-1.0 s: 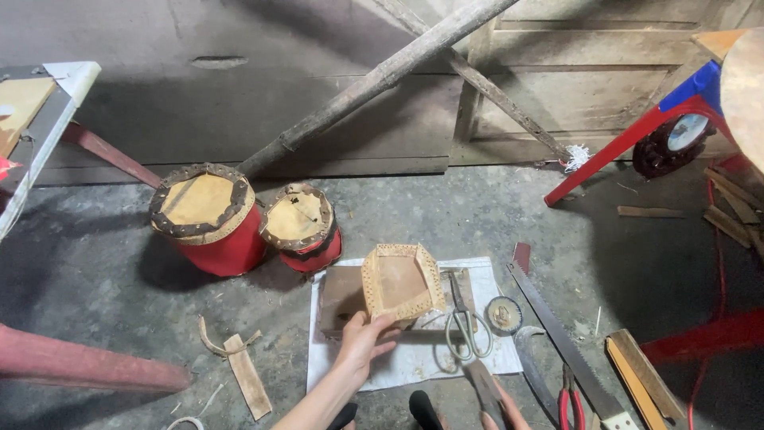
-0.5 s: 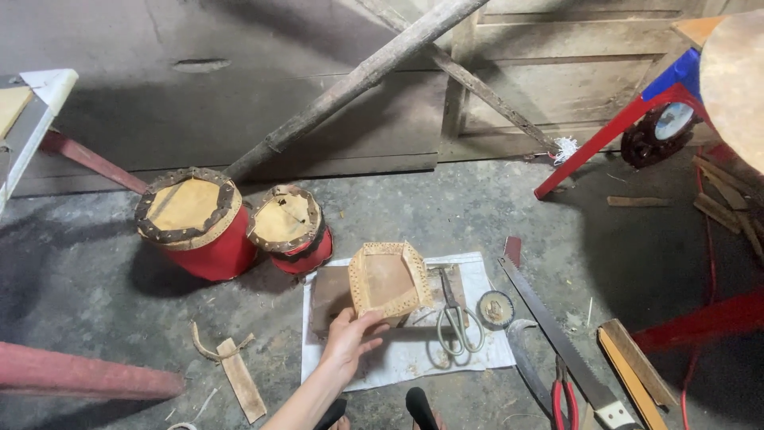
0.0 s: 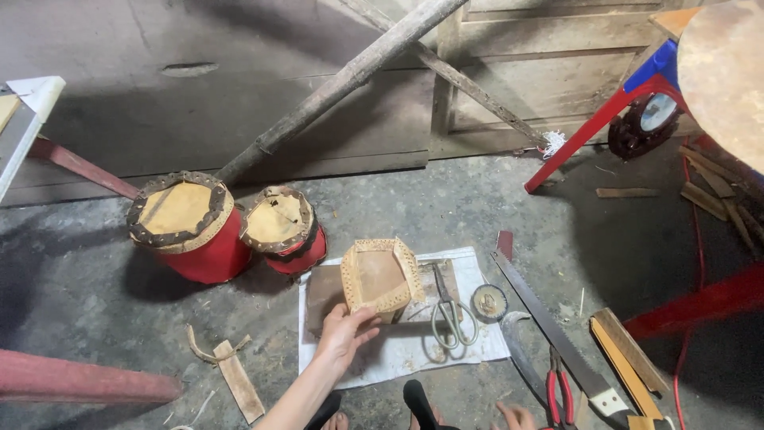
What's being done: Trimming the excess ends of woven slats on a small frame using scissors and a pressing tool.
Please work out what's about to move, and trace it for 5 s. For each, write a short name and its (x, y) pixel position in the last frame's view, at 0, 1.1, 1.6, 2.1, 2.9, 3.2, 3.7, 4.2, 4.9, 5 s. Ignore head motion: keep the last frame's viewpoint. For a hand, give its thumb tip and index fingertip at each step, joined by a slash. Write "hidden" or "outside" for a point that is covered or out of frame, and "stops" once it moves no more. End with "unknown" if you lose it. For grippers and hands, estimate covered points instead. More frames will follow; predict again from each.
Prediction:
right hand: (485, 415)/(489, 394) (379, 308)/(381, 305) (378, 306)/(382, 298) (383, 309)/(385, 301) (386, 309)/(386, 302) (381, 310)/(386, 304) (385, 306)/(387, 307) (381, 309)/(371, 316) (393, 312)/(390, 323) (392, 313)/(391, 322)

